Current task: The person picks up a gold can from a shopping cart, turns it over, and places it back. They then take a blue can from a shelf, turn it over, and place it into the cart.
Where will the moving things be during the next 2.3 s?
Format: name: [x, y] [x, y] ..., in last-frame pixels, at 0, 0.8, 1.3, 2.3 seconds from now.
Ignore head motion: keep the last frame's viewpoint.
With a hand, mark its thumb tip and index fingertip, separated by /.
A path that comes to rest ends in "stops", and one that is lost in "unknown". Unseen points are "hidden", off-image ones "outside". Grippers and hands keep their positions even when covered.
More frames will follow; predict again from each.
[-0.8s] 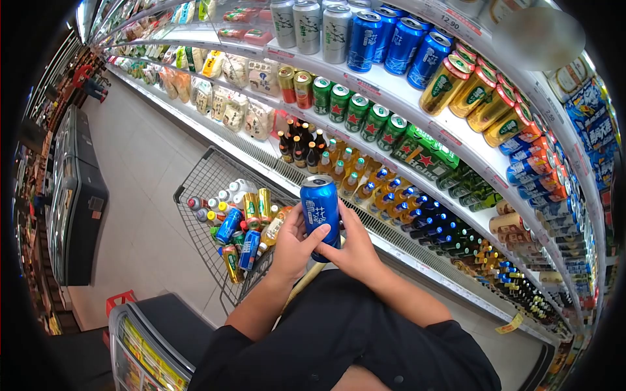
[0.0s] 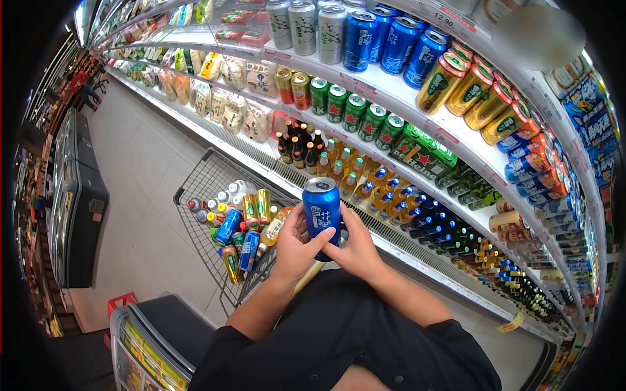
blue beer can: [323, 215] [312, 222] [278, 251] [225, 230]
left hand: [333, 232]/[314, 201] [326, 237]/[302, 207] [287, 260]/[271, 236] [223, 233]/[218, 237]
right hand: [320, 240]/[333, 199] [314, 247]/[320, 208] [297, 263]/[280, 234] [313, 260]/[310, 245]

